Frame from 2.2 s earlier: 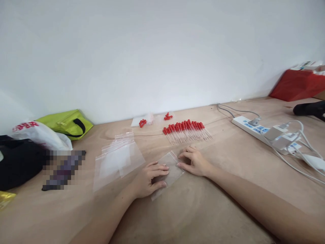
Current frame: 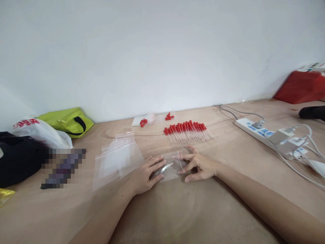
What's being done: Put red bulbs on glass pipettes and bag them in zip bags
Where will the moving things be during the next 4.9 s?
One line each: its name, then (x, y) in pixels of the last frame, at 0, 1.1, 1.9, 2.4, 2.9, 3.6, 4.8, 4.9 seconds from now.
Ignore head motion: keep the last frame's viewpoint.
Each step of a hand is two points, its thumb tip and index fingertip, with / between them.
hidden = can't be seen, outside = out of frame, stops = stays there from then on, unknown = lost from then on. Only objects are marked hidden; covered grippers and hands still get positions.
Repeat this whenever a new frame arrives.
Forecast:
clear zip bag: (170, 168) (171, 166) (173, 165) (173, 165) (172, 166) (171, 163) (173, 161) (174, 160)
glass pipette with red bulb: hidden hidden (186, 151) (193, 146) (195, 147) (175, 164) (173, 166) (173, 166)
right hand: (186, 185)/(179, 177) (191, 130)/(194, 120) (189, 150)/(190, 147) (201, 141)/(202, 140) (201, 140)/(203, 140) (180, 162)/(184, 160) (188, 158)/(182, 160) (189, 152)/(185, 153)

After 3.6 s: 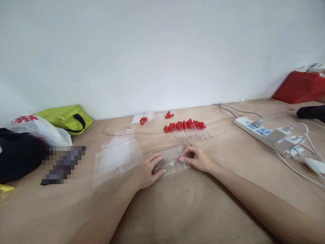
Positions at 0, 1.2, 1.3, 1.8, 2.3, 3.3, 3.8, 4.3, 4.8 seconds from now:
glass pipette with red bulb: hidden hidden hidden (188, 129) (196, 142) (172, 161) stops
glass pipette with red bulb: hidden hidden hidden hidden hidden hidden (188, 129) (192, 138) (184, 150)
left hand: (165, 170)/(166, 158) (161, 170)/(167, 164) (161, 169)/(165, 165) (160, 170)/(164, 166) (161, 170)/(165, 165) (161, 170)/(165, 164) (161, 170)/(165, 165) (160, 171)/(165, 165) (161, 171)/(164, 159)
right hand: (180, 160)/(183, 158) (187, 156)/(182, 159) (188, 150)/(185, 152) (188, 131)/(187, 125) (194, 141)/(202, 133) (185, 152)/(183, 156) (182, 130)/(184, 126) (192, 133)/(196, 122) (189, 144)/(191, 141)

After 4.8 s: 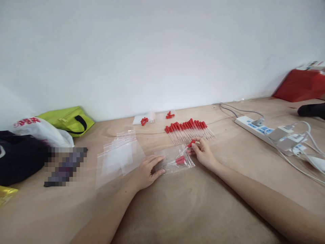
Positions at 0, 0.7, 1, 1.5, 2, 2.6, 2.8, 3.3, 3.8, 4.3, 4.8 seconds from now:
glass pipette with red bulb: (186, 149) (173, 158) stops
glass pipette with red bulb: hidden hidden (187, 130) (194, 138) (182, 149) (176, 153) (173, 155) stops
glass pipette with red bulb: hidden hidden hidden hidden hidden hidden hidden hidden (182, 132) (195, 140) (192, 142)
left hand: (164, 170)/(166, 158) (163, 170)/(168, 163) (164, 170)/(169, 164) (164, 170)/(167, 164) (164, 170)/(166, 156) (164, 169)/(167, 155) (164, 170)/(166, 156) (164, 169)/(170, 164) stops
right hand: (191, 143)/(193, 141) (190, 140)/(189, 141) (183, 132)/(182, 127) (194, 134)/(199, 122) (187, 143)/(190, 140) (182, 148)/(186, 146) (179, 150)/(182, 151) (184, 135)/(183, 133) (179, 133)/(181, 125) (192, 142)/(201, 127) (192, 139)/(198, 136)

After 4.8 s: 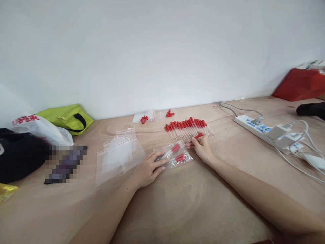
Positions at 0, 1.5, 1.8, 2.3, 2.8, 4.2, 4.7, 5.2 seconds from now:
clear zip bag: (174, 155) (171, 157) (170, 155) (161, 153) (152, 139) stops
clear zip bag: (132, 155) (132, 155) (132, 155) (132, 155) hidden (170, 161) stops
glass pipette with red bulb: (192, 140) (174, 157) (170, 155) hidden hidden hidden hidden hidden
left hand: (164, 168)/(170, 160) (162, 165)/(167, 159) (163, 162)/(166, 158) (169, 163)/(164, 158) (151, 143)/(148, 137) (163, 171)/(173, 164) stops
right hand: (192, 137)/(198, 135) (181, 154)/(184, 139) (180, 159)/(183, 150) (183, 162)/(182, 157) (185, 157)/(183, 158) (183, 160)/(184, 156) (183, 159)/(188, 159) (183, 159)/(187, 157)

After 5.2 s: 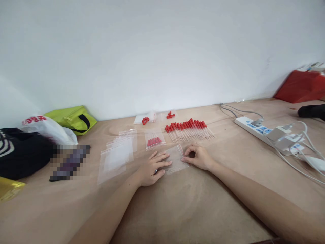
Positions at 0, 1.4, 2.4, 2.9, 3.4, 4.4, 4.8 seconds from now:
glass pipette with red bulb: hidden hidden (187, 128) (190, 146) (175, 157) (173, 161) (173, 161)
glass pipette with red bulb: hidden hidden hidden hidden hidden (185, 130) (198, 142)
left hand: (163, 171)/(173, 164) (164, 170)/(169, 157) (165, 171)/(169, 160) (164, 168)/(168, 156) (165, 170)/(170, 158) (164, 169)/(167, 163) (165, 168)/(169, 163)
right hand: (183, 159)/(186, 157) (187, 174)/(178, 163) (184, 128)/(186, 118) (192, 141)/(192, 141) (181, 158)/(181, 157) (181, 132)/(180, 127) (194, 141)/(201, 132)

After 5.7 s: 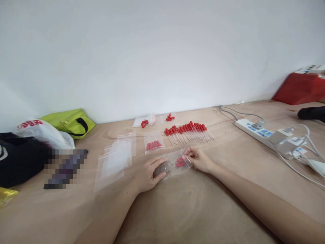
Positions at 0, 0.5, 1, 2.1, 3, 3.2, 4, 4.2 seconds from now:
glass pipette with red bulb: hidden hidden (187, 133) (190, 151) (173, 160) stops
glass pipette with red bulb: hidden hidden hidden hidden hidden (185, 134) (195, 145) (194, 146)
left hand: (164, 173)/(167, 160) (164, 174)/(169, 166) (164, 175)/(169, 167) (164, 174)/(166, 167) (164, 175)/(171, 168) (164, 176)/(170, 168) (164, 174)/(171, 165) (164, 174)/(171, 165)
right hand: (181, 157)/(185, 157) (188, 141)/(188, 141) (183, 137)/(184, 132) (191, 147)/(194, 146) (188, 138)/(186, 137) (185, 137)/(184, 132) (192, 147)/(199, 135) (191, 148)/(197, 139)

